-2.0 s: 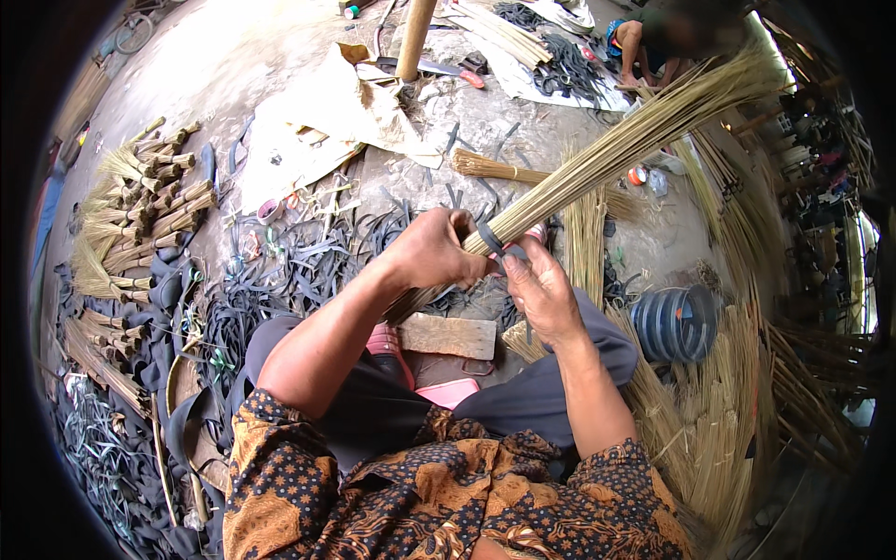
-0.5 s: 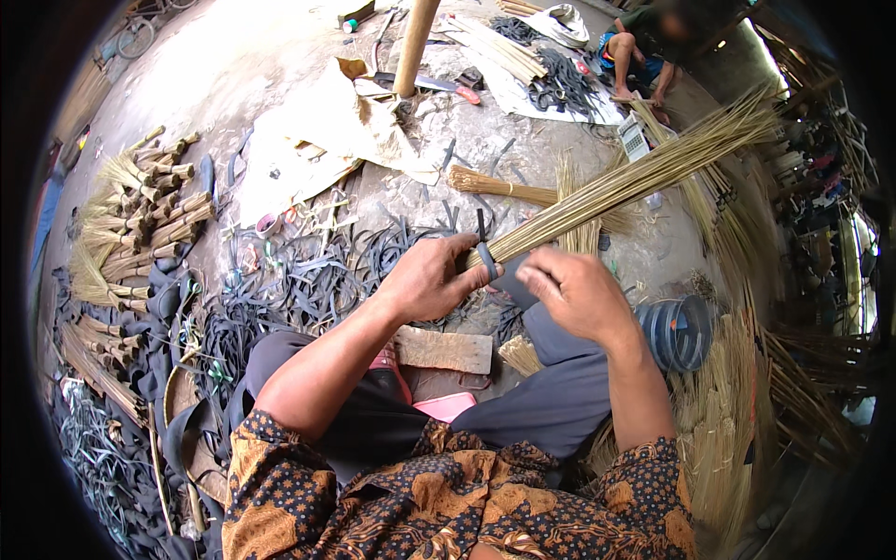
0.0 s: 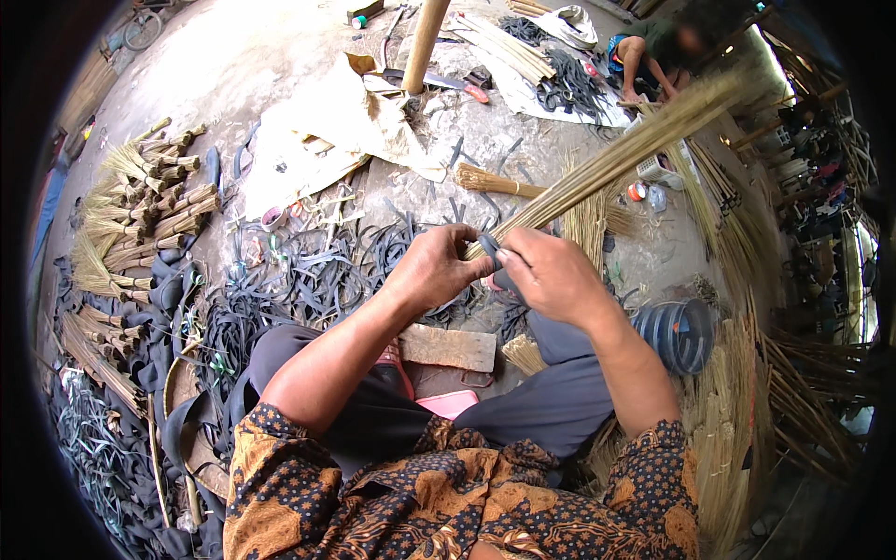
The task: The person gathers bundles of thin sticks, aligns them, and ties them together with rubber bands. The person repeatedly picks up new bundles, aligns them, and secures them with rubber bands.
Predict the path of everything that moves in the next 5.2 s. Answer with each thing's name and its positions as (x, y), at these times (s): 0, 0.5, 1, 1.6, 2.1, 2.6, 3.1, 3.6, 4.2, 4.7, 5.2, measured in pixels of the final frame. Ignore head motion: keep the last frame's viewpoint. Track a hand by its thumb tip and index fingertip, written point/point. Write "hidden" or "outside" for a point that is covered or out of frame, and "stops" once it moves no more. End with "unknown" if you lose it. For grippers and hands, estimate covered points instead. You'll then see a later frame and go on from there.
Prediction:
bundle of thin sticks: (588, 176) (544, 125) (558, 130) (474, 142) (407, 180) (400, 189) (108, 140) hidden hidden hidden hidden
black rubber band: (489, 246) (493, 207) (496, 215) (494, 296) hidden hidden hidden hidden hidden hidden hidden
bundle of thin sticks: (584, 227) (584, 227) (584, 227) (584, 227) (584, 227) (584, 227) (584, 227) (584, 227) (561, 279) (561, 268) (581, 254)
left hand: (495, 262)/(478, 239) (502, 218)/(502, 221) (502, 228)/(501, 231) (528, 190)/(512, 210) (469, 281)/(454, 298) (437, 317)/(429, 311) (142, 154)/(141, 175) (267, 284)/(270, 280) (244, 260)/(246, 268) (260, 251)/(255, 257) (269, 243)/(265, 248)
right hand: (512, 255)/(519, 253) (504, 242)/(522, 235) (520, 232)/(532, 216) (465, 359)/(471, 356) (536, 310)/(519, 294) (510, 329)/(504, 327) (508, 337)/(507, 334) (609, 308)/(604, 294) (560, 332)/(587, 339) (542, 331)/(576, 326) (573, 316)/(577, 316)

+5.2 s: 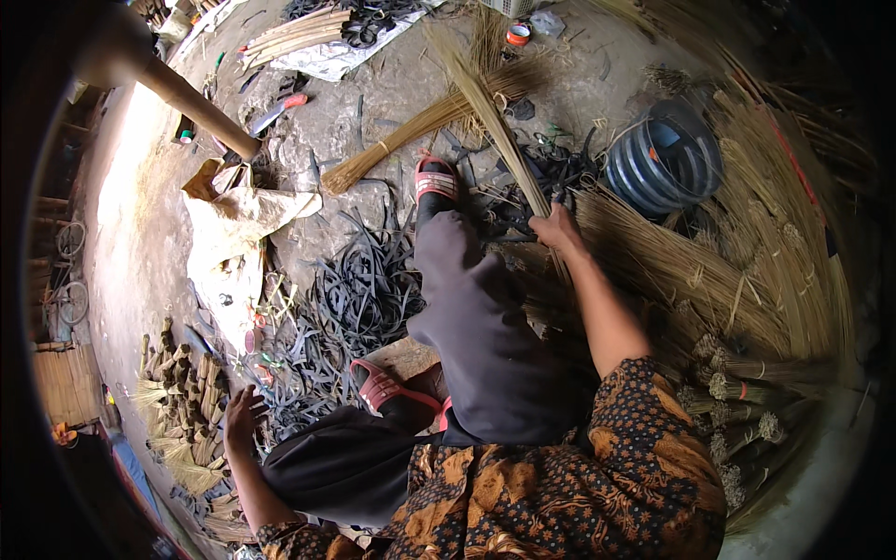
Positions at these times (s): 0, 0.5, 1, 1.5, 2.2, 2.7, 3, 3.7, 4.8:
bundle of thin sticks: (504, 143) (256, 204) (219, 405) (234, 419) (228, 382) (248, 266) (348, 187) (357, 164) (256, 212)
left hand: (245, 385)/(252, 383) (172, 325)/(178, 224) (317, 377)/(312, 379) (336, 366)/(344, 381) (350, 348)/(357, 366) (382, 349)/(353, 312) (429, 331)/(412, 316) (424, 343)/(419, 345) (271, 310)/(260, 308)
right hand: (532, 219)/(541, 211) (332, 225)/(328, 185) (354, 377)/(357, 360) (370, 374)/(373, 360) (374, 363)/(379, 353) (377, 325)/(384, 319) (337, 299)/(335, 289) (330, 290)/(327, 284) (367, 244)/(375, 248)

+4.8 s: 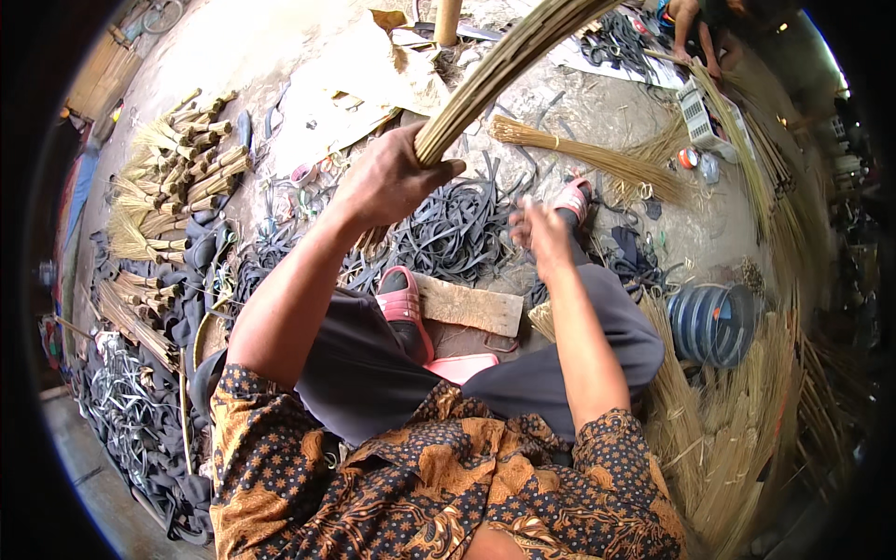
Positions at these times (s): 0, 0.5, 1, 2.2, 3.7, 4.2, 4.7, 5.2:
bundle of thin sticks: (476, 91) (426, 76) (446, 63) (572, 119) (531, 103) (605, 165) (585, 147) (558, 112)
black rubber band: hidden hidden hidden (492, 195) (469, 188) (495, 236) (466, 199) (468, 193)
left hand: (463, 171)/(439, 159) (418, 139)/(398, 130) (416, 141)/(398, 137) (481, 205)/(472, 187) (457, 183)/(448, 170) (504, 282)/(486, 274) (468, 214)/(456, 202) (465, 196)/(449, 189)
right hand: (527, 199)/(518, 205) (459, 261)/(467, 268) (473, 241)/(474, 244) (517, 232)/(515, 230) (494, 245)/(494, 258) (502, 228)/(492, 208) (460, 178)/(459, 200) (502, 258)/(509, 267)

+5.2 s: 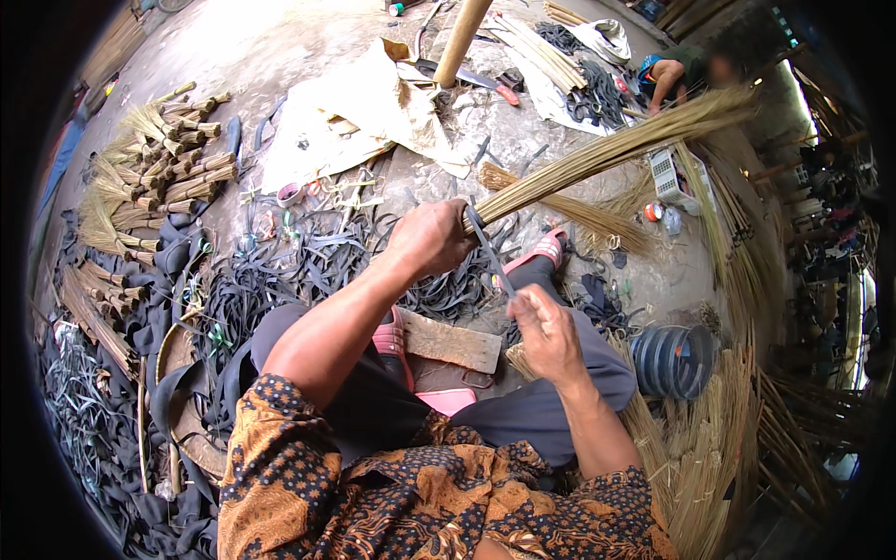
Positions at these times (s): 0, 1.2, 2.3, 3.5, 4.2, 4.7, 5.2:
bundle of thin sticks: (567, 171) (580, 214) (617, 246) (570, 158) (480, 124) (481, 120) (499, 152)
black rubber band: (482, 235) (474, 253) (505, 267) (510, 226) (509, 252) (508, 273) (510, 317)
left hand: (475, 238)/(459, 229) (474, 261)/(451, 248) (507, 284)/(494, 253) (519, 233)/(512, 233) (535, 177)/(515, 193) (559, 187)/(531, 203) (542, 218)/(516, 235)
right hand: (513, 296)/(514, 305) (494, 273)/(486, 287) (522, 267)/(528, 244) (528, 247)/(540, 238) (470, 301)/(492, 287) (478, 308)/(494, 295) (488, 349)/(487, 303)

